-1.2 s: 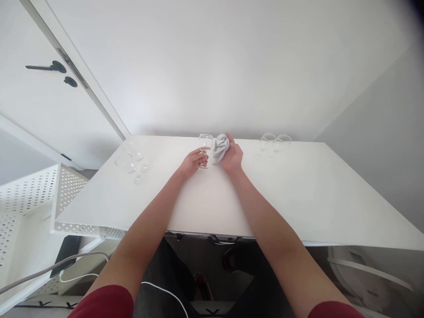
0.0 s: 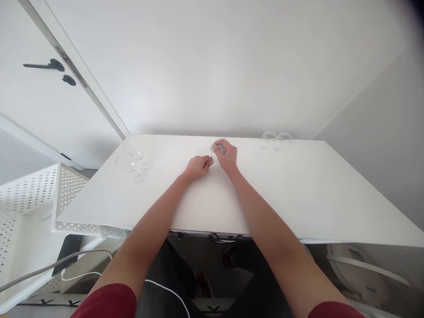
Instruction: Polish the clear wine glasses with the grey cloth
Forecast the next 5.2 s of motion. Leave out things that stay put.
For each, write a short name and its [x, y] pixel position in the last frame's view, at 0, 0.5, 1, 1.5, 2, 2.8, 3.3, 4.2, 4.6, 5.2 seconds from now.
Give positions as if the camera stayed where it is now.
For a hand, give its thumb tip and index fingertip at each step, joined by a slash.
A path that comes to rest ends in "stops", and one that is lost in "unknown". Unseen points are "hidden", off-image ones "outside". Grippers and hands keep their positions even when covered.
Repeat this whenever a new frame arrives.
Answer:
grey cloth: [222, 148] [223, 150] [212, 144] [209, 146] [210, 151] [199, 158] [202, 157] [211, 157] [209, 156] [208, 179]
clear wine glass: [215, 152] [216, 154] [208, 147] [203, 144] [203, 143] [194, 148] [197, 149] [197, 148] [195, 146] [194, 146]
left hand: [211, 165]/[210, 168] [215, 161]/[210, 167] [209, 152]/[209, 155] [208, 153]/[205, 156] [198, 143]/[199, 149] [193, 142]/[200, 141] [195, 142]/[200, 141] [204, 151]/[197, 139] [202, 150]/[194, 138] [198, 145]/[192, 136]
right hand: [214, 145]/[214, 148] [226, 138]/[217, 142] [216, 140]/[208, 144] [206, 147]/[205, 149] [209, 143]/[208, 151] [195, 157]/[196, 154] [197, 156]/[200, 158] [211, 147]/[213, 150] [210, 148]/[210, 149] [206, 162]/[201, 154]

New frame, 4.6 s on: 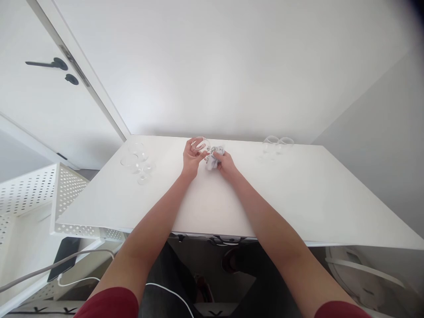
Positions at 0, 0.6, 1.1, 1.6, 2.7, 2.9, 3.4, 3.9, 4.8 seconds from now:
grey cloth: [213, 158] [211, 181] [207, 184] hidden [218, 155] [216, 155] [217, 154] [212, 164] [205, 178]
clear wine glass: [201, 148] [200, 148] [202, 151] [209, 152] [215, 158] [214, 158] [214, 158] [214, 157] [209, 149]
left hand: [208, 152]/[199, 140] [204, 147]/[197, 138] [206, 148]/[202, 139] [211, 152]/[209, 143] [212, 150]/[216, 142] [211, 150]/[216, 144] [212, 149]/[217, 149] [208, 146]/[214, 147] [207, 148]/[203, 140]
right hand: [214, 150]/[214, 151] [210, 164]/[205, 156] [204, 170]/[199, 164] unknown

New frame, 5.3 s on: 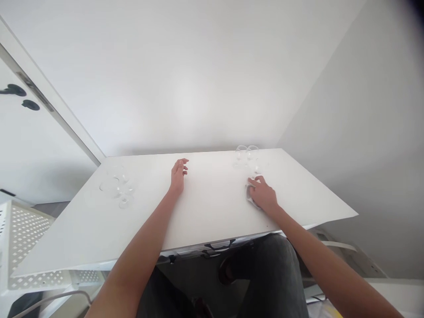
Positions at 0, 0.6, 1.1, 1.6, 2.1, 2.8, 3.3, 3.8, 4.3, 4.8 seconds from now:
grey cloth: [250, 194] [252, 192] [250, 191] [195, 187] [201, 172] [205, 168] [208, 168] [210, 162] [208, 163] [202, 165]
clear wine glass: [115, 189] [115, 189] [115, 189] [115, 189] [116, 192] [192, 168] [192, 165] [191, 166] [186, 165] [182, 164]
left hand: [182, 161]/[189, 163] [177, 160]/[188, 164] [178, 160]/[186, 163] [169, 174]/[169, 174] [133, 190]/[110, 192] [197, 172]/[194, 159] [197, 170]/[192, 159] [195, 170]/[191, 160] [191, 161]/[190, 164] [192, 163]/[185, 165]
right hand: [253, 187]/[248, 181] [254, 184]/[249, 175] [253, 184]/[252, 174] [198, 181]/[198, 182] [206, 164]/[209, 160] [215, 156]/[214, 162] [217, 152]/[217, 159] [215, 152]/[216, 155] [217, 155]/[218, 156] [210, 157]/[209, 155]

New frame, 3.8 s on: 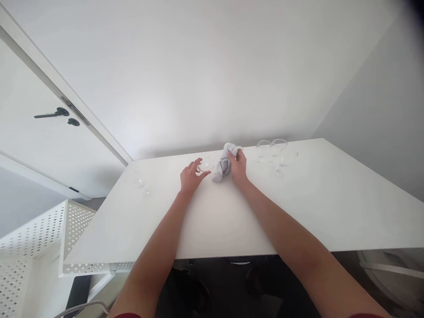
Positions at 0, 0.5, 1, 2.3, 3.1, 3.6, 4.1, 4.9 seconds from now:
grey cloth: [225, 163] [222, 164] [215, 166] [222, 166] [216, 169] stops
clear wine glass: [203, 167] [198, 167] [193, 166] [199, 165] [211, 168] stops
left hand: [209, 171]/[203, 161] [202, 163]/[202, 165] [203, 165]/[197, 167] [199, 163]/[202, 159] [213, 178]/[209, 166] [197, 163]/[195, 169] unknown
right hand: [229, 151]/[231, 154] [232, 154]/[233, 155] [223, 158]/[223, 154] [226, 160]/[228, 160] [217, 179]/[211, 158] [216, 164]/[216, 154] [216, 163]/[218, 153] [215, 164]/[212, 158]

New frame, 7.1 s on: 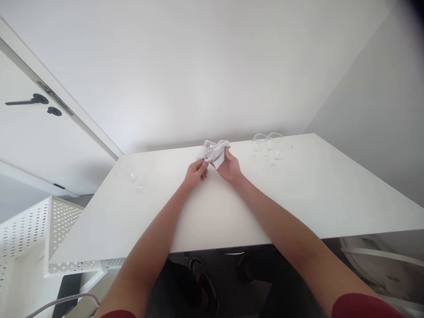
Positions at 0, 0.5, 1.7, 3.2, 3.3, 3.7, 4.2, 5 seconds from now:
grey cloth: [215, 153] [212, 157] [217, 159] [210, 164] [204, 173] [202, 174] [205, 172] [215, 156]
clear wine glass: [210, 154] [210, 153] [218, 157] [206, 156] [199, 164] [198, 162] [199, 162] [195, 159]
left hand: [208, 162]/[206, 171] [210, 164]/[207, 171] [208, 170]/[204, 175] [190, 154]/[200, 155] [192, 154]/[202, 153] [196, 157]/[201, 154] [199, 159]/[203, 155] [194, 159]/[193, 149]
right hand: [228, 143]/[210, 147] [218, 151]/[213, 147] [214, 154]/[219, 148] [209, 155]/[205, 166] [200, 167]/[199, 173] [195, 173]/[198, 172] [195, 172]/[200, 173] [218, 149]/[215, 156]

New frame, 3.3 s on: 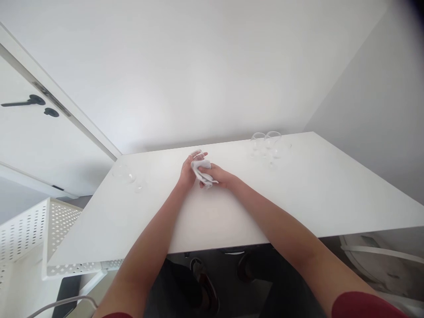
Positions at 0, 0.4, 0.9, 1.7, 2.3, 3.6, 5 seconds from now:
grey cloth: [203, 172] [201, 174] [204, 172] [214, 155] [213, 160] [214, 156] [203, 171]
clear wine glass: [198, 163] [197, 162] [197, 162] [194, 159] [200, 160] [200, 161] [189, 160]
left hand: [191, 154]/[201, 152] [195, 156]/[200, 153] [197, 158]/[202, 154] [193, 158]/[191, 149] [207, 166]/[199, 152] [210, 168]/[201, 153] [190, 154]/[193, 152]
right hand: [199, 166]/[198, 172] [194, 173]/[197, 172] [194, 171]/[199, 173] [217, 148]/[214, 155] [211, 155]/[212, 157] [215, 152]/[213, 155] [204, 156]/[202, 161]

